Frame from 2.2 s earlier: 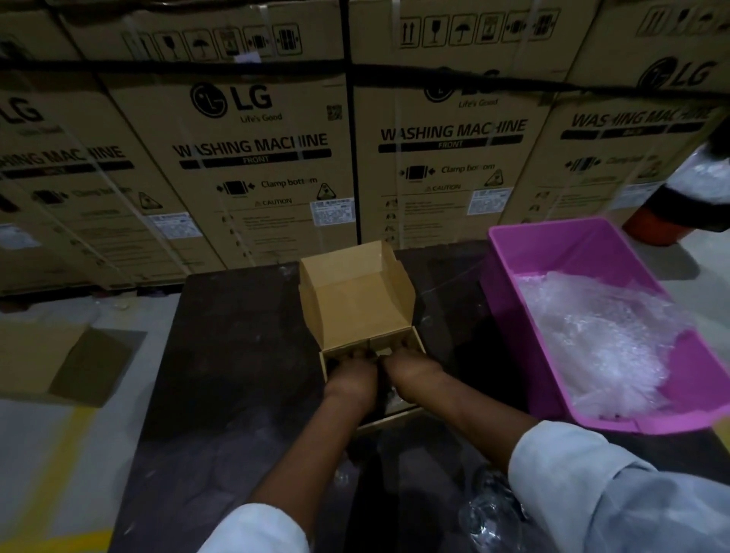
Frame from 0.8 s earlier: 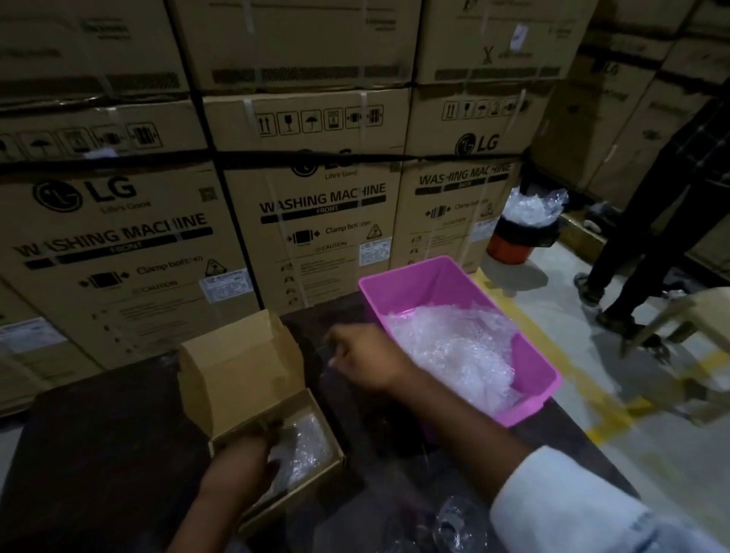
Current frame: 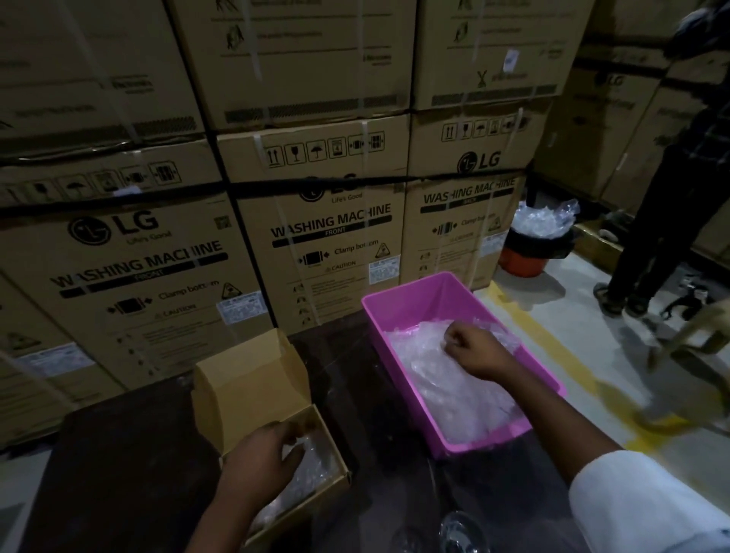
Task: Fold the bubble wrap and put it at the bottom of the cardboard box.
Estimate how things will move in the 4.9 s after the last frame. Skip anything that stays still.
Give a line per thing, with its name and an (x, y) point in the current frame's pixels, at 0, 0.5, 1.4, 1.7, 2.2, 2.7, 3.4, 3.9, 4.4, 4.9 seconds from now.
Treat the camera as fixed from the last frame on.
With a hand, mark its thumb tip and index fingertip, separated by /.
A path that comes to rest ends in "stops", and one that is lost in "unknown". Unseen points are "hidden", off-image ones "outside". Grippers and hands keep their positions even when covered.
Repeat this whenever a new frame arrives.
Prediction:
clear bubble wrap sheet: (456, 371) (439, 327) (419, 290) (417, 306) (392, 357) (348, 361) (263, 455) (285, 473) (280, 472) (283, 461)
left hand: (308, 439)/(308, 434) (433, 337)/(421, 310) (354, 257)/(359, 262) (349, 245)/(355, 251) (336, 271)/(365, 267) (315, 351)/(314, 339) (232, 459)/(187, 403) (246, 485)/(248, 463) (236, 486)/(236, 459) (272, 483)/(275, 460)
right hand: (444, 342)/(450, 347) (473, 269)/(468, 266) (482, 289)/(472, 273) (489, 331)/(460, 302) (444, 283)/(431, 265) (394, 330)/(385, 303) (308, 413)/(294, 374) (322, 439)/(304, 421) (322, 437)/(308, 422) (315, 440)/(309, 434)

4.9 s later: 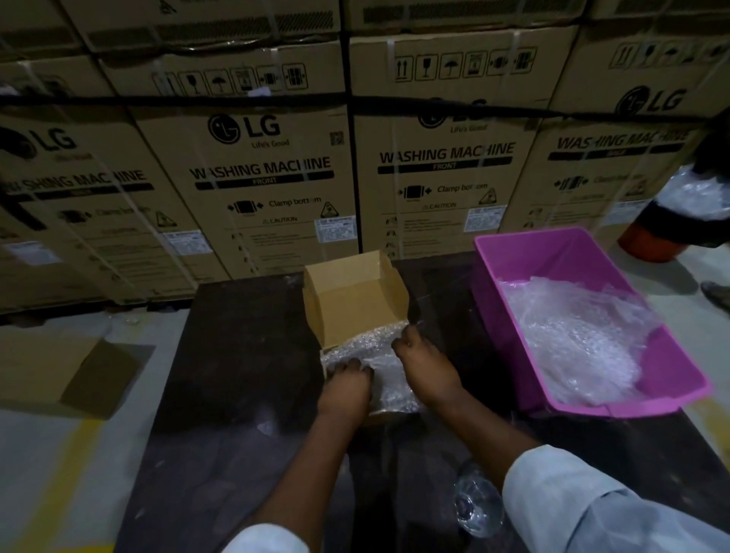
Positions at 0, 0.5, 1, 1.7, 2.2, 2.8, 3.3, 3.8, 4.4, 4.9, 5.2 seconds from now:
small cardboard box with hinged lid: (363, 334) (364, 336) (358, 343) (358, 342) (354, 343) (368, 342) (369, 342) (368, 342) (397, 324) stops
clear bubble wrap sheet: (376, 368) (378, 364) (373, 373) (371, 372) (369, 375) (371, 382) (379, 382) (379, 387) (414, 372) stops
left hand: (363, 384)/(366, 367) (370, 387)/(381, 362) (387, 387)/(373, 373) (361, 394)/(366, 366) (360, 393)/(367, 363) (355, 397)/(370, 360) (358, 404)/(377, 359) (358, 401)/(377, 357) (402, 351)/(398, 344) (516, 325)/(508, 317) (549, 324)/(559, 298)
right hand: (408, 360)/(401, 353) (401, 354)/(397, 353) (396, 369)/(381, 355) (393, 373)/(378, 357) (385, 366)/(376, 360) (398, 400)/(383, 364) (403, 399)/(382, 359) (399, 407)/(382, 361) (595, 349)/(597, 329) (582, 338)/(579, 320) (594, 344)/(590, 327)

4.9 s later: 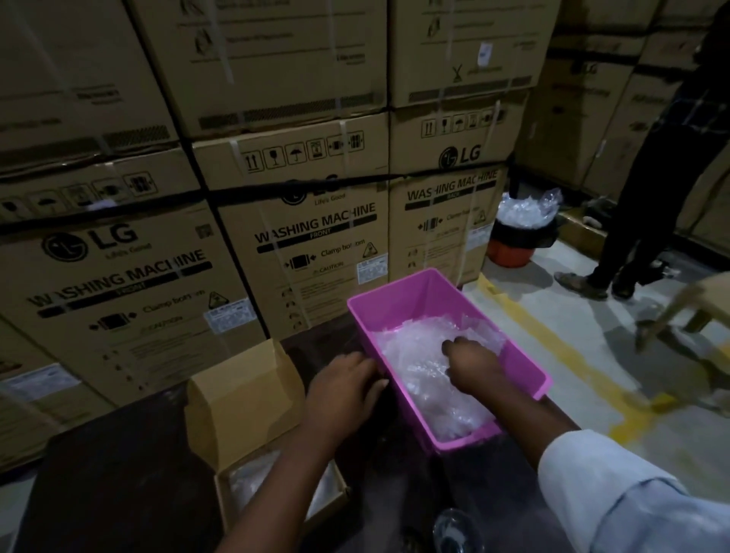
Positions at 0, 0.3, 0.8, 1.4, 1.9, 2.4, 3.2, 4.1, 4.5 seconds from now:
clear bubble wrap sheet: (437, 371) (447, 367) (450, 367) (448, 365) (446, 364) (452, 365) (454, 277) (470, 243) (465, 236)
left hand: (386, 381)/(380, 375) (423, 365)/(426, 338) (413, 359)/(416, 349) (417, 342)/(411, 335) (423, 323)/(416, 325) (445, 313)/(436, 302) (393, 240)/(396, 243) (375, 151)/(382, 183) (376, 191)/(378, 162)
right hand: (456, 366)/(450, 350) (467, 369)/(460, 354) (477, 363)/(469, 361) (460, 354)/(461, 353) (476, 358)/(462, 344) (454, 341)/(448, 332) (514, 267)/(512, 269) (565, 167)/(531, 178) (544, 180)/(545, 150)

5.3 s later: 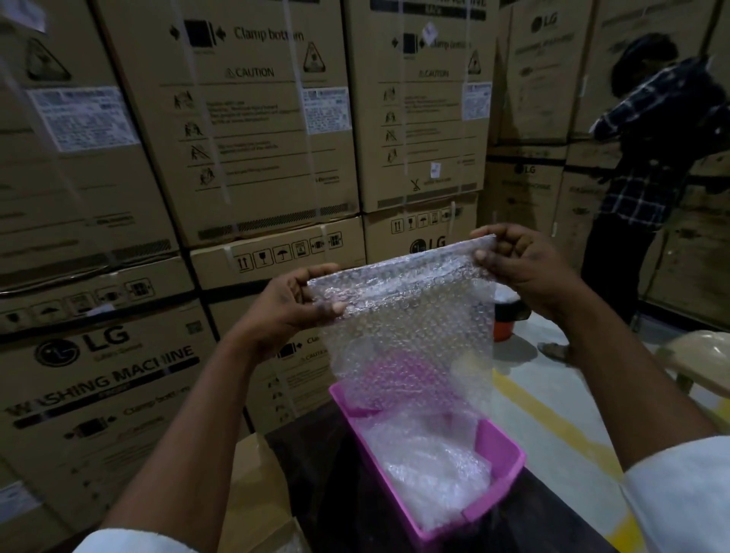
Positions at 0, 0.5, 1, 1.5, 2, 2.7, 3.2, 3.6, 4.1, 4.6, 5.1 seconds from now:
clear bubble wrap sheet: (411, 327) (400, 340) (404, 341) (422, 333) (413, 346) (431, 334) (422, 341) (421, 344) (432, 326) (438, 333) (433, 340)
left hand: (339, 314)/(340, 274) (331, 299)/(330, 293) (326, 292)/(329, 276) (312, 299)/(327, 287) (325, 290)/(333, 263) (340, 313)/(348, 304) (313, 300)/(320, 309) (333, 319)/(340, 281) (348, 298)/(343, 276) (360, 344)/(363, 310) (334, 339)/(338, 337)
right hand: (476, 257)/(471, 240) (478, 286)/(467, 264) (482, 280)/(489, 266) (550, 262)/(514, 250) (504, 260)/(502, 252) (527, 267)/(514, 259) (556, 270)/(524, 277) (519, 281)/(505, 255) (502, 285)/(496, 241) (499, 292)/(499, 283) (515, 305)/(520, 305)

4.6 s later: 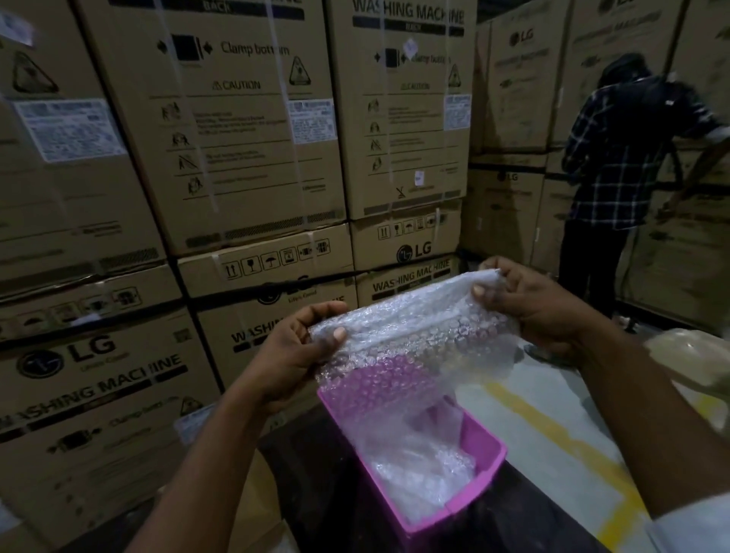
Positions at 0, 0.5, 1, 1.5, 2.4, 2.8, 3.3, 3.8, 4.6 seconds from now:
clear bubble wrap sheet: (416, 331) (411, 336) (393, 335) (394, 317) (395, 330) (394, 318) (394, 314) (389, 318) (382, 361)
left hand: (342, 342)/(346, 311) (319, 339)/(321, 337) (324, 325)/(317, 310) (308, 310)/(314, 303) (321, 345)/(324, 330) (321, 331)/(319, 312) (313, 327)/(320, 325) (320, 334)/(317, 298) (329, 318)/(332, 286)
right hand: (471, 291)/(471, 282) (486, 303)/(488, 302) (467, 297)/(455, 265) (468, 276)/(464, 267) (469, 303)/(458, 288) (459, 298)/(450, 276) (477, 296)/(469, 298) (468, 325)/(449, 292) (388, 374)/(377, 364)

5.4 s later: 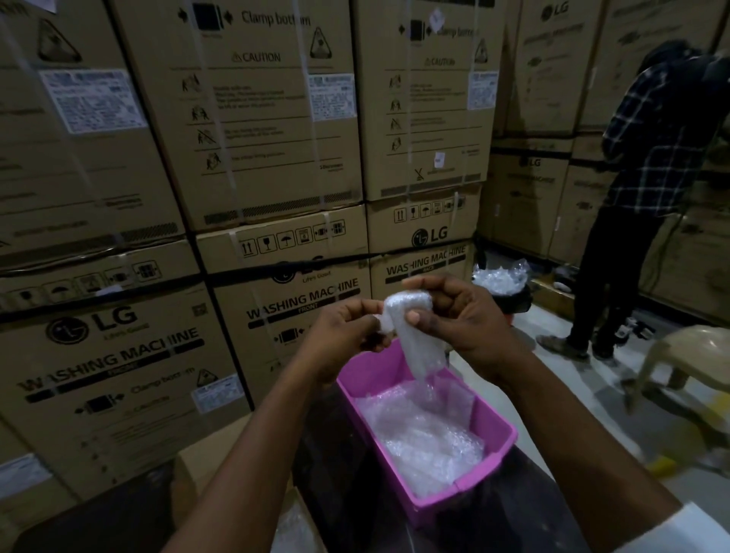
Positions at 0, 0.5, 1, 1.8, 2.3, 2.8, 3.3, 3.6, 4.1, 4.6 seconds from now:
clear bubble wrap sheet: (413, 327) (421, 332) (414, 351) (371, 364) (292, 403) (197, 455) (189, 507) (194, 522) outside outside
left hand: (377, 319)/(392, 316) (403, 354)/(415, 344) (422, 354)/(424, 369) (375, 385)/(368, 391) (293, 428)/(292, 423) (205, 478)/(204, 458) (199, 525)/(199, 494) outside outside outside
right hand: (413, 319)/(406, 284) (417, 284)/(440, 256) (405, 300)/(427, 282) (374, 341)/(383, 294) (301, 380)/(301, 342) (198, 434)/(197, 411) (182, 484)/(178, 452) (190, 499)/(191, 481) outside outside

